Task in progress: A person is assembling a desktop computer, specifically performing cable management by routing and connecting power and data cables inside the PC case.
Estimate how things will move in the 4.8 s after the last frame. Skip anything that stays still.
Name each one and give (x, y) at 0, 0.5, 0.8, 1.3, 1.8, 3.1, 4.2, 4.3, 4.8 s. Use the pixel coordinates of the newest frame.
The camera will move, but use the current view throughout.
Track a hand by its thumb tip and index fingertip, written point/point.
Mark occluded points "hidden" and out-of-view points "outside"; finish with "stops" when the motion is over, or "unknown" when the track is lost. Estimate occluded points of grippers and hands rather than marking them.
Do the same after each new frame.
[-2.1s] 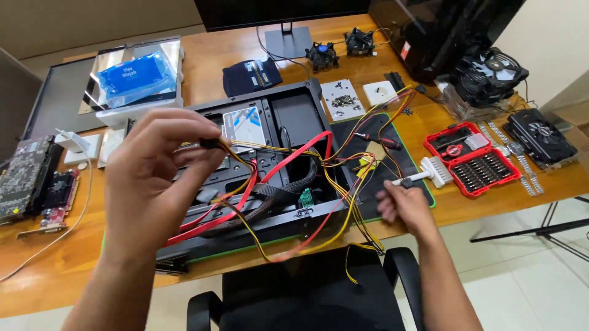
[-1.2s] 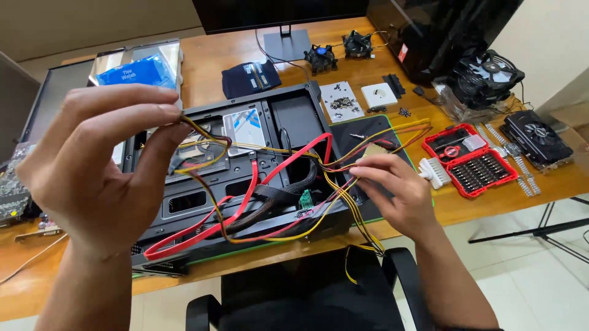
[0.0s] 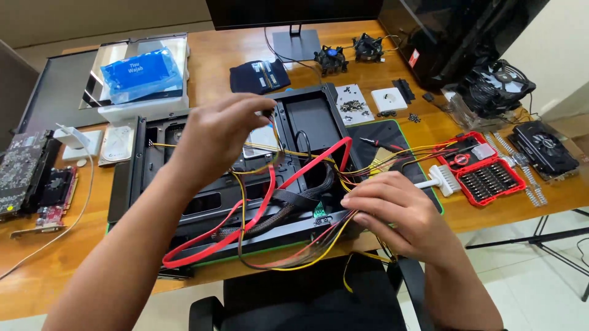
multicolored SATA power cable: (244, 248) (260, 275) (263, 281) (286, 283) (276, 283) (248, 287) (288, 207) (287, 206) (259, 190)
left hand: (262, 116)/(272, 104) (294, 165)/(306, 158) (293, 179)/(304, 174) (267, 190)/(260, 196) (266, 193)/(264, 200) (258, 193)/(262, 193) (260, 148)/(284, 166) (261, 145)/(279, 165) (248, 116)/(256, 134)
right hand: (353, 218)/(342, 205) (310, 188)/(296, 189) (308, 192)/(297, 193) (314, 202)/(310, 203) (295, 210)/(295, 213) (275, 201)/(266, 193) (333, 94)/(338, 100) (332, 95)/(337, 101) (324, 100)/(332, 99)

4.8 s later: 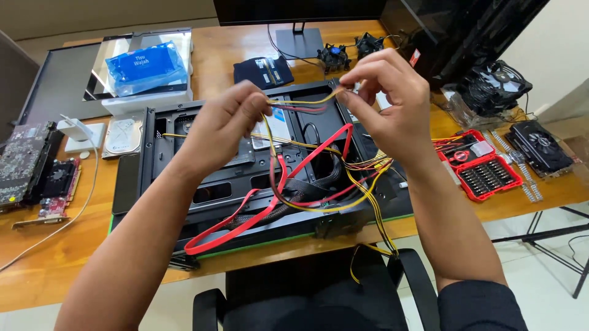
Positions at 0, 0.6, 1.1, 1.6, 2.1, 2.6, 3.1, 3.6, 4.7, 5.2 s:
multicolored SATA power cable: (274, 175) (221, 126) (244, 151) (283, 179) (274, 183) (252, 191) (255, 202) (257, 163) (231, 166) (232, 168)
left hand: (265, 102)/(272, 120) (178, 35)/(179, 36) (221, 69)/(187, 29) (283, 126)/(282, 97) (257, 90)/(248, 65) (258, 99)/(258, 92) (266, 140)/(280, 144) (236, 140)/(228, 142) (222, 128)/(236, 119) (227, 123)/(238, 116)
right hand: (339, 88)/(347, 86) (357, 179)/(348, 165) (300, 137)/(294, 137) (277, 132)/(269, 119) (290, 133)/(281, 134) (287, 156)/(286, 132) (300, 102)/(306, 97) (296, 113)/(290, 100) (268, 129)/(259, 116) (271, 135)/(261, 122)

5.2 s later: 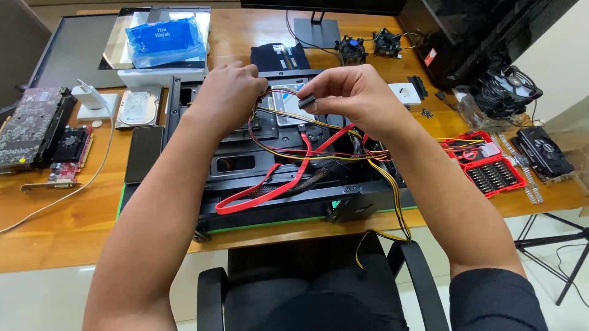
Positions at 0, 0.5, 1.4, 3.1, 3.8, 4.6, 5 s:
black PC case: (274, 144) (274, 144) (274, 144) (274, 144) (279, 151) (273, 127) (271, 122)
multicolored SATA power cable: (258, 143) (258, 144) (286, 146) (349, 272) (354, 263) (342, 198) (335, 192)
left hand: (253, 99)/(264, 94) (267, 120)/(280, 122) (285, 197)/(287, 144) unknown
right hand: (306, 109)/(298, 95) (314, 88)/(314, 74) (337, 104)/(341, 100) (373, 215)/(374, 210) (387, 204)/(382, 199) (383, 136)/(387, 133) (386, 139)/(388, 136)

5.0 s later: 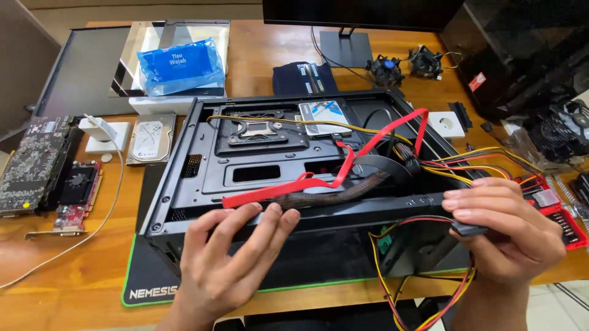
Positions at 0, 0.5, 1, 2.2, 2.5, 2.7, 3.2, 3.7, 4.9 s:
black PC case: (304, 175) (291, 172) (293, 167) (304, 166) (298, 167) (299, 167) (301, 165) (306, 171) (308, 191)
multicolored SATA power cable: (385, 280) (377, 268) (375, 259) (402, 222) (394, 228) (395, 230) (378, 244) (384, 257) (397, 329)
left hand: (280, 224)/(293, 210) (271, 223)/(286, 206) (281, 212)/(290, 203) (268, 215)/(286, 205) (279, 214)/(292, 207) (287, 215)/(277, 195) (292, 215)/(291, 183) (296, 185)/(289, 140) (303, 275)/(293, 244)
right hand: (455, 222)/(457, 216) (455, 219)/(466, 211) (453, 219)/(466, 214) (454, 221)/(461, 212) (453, 227)/(462, 214) (452, 226)/(461, 215) (449, 210)/(457, 200) (451, 168)/(460, 163) (471, 280)/(498, 279)

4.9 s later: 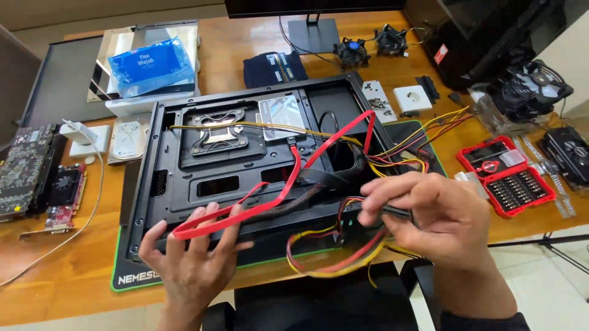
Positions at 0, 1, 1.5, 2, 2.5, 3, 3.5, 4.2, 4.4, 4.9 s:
black PC case: (262, 167) (277, 168) stops
multicolored SATA power cable: (318, 267) (391, 170) (311, 128) (309, 126) (318, 131) (286, 153) (294, 160) (288, 159) stops
left hand: (248, 237)/(239, 211) (259, 246)/(247, 229) (244, 247)/(244, 228) (233, 247)/(241, 229) (177, 264)/(179, 250) (274, 154)/(269, 148) (281, 156)/(274, 152) (279, 155)/(274, 156) stops
right hand: (382, 217)/(401, 211) (295, 153)/(300, 166) (283, 153)/(298, 162) (282, 156)/(296, 161) (293, 170)/(287, 158) (293, 168)/(300, 172) (302, 142)/(306, 141) (297, 151)/(303, 154) stops

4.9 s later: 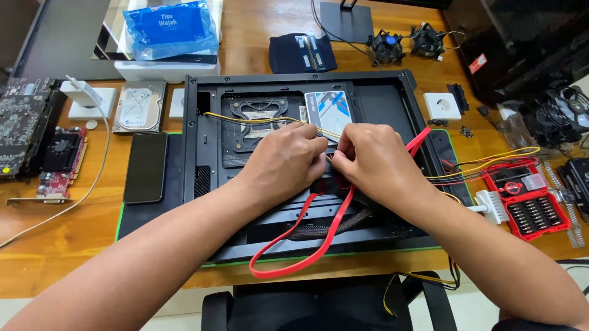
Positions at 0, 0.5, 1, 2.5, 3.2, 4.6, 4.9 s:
left hand: (322, 152)/(315, 155) (321, 155)/(315, 121) stops
right hand: (337, 154)/(346, 157) (339, 151)/(345, 145) (339, 154)/(343, 145) (344, 150)/(343, 134) (337, 152)/(338, 137) stops

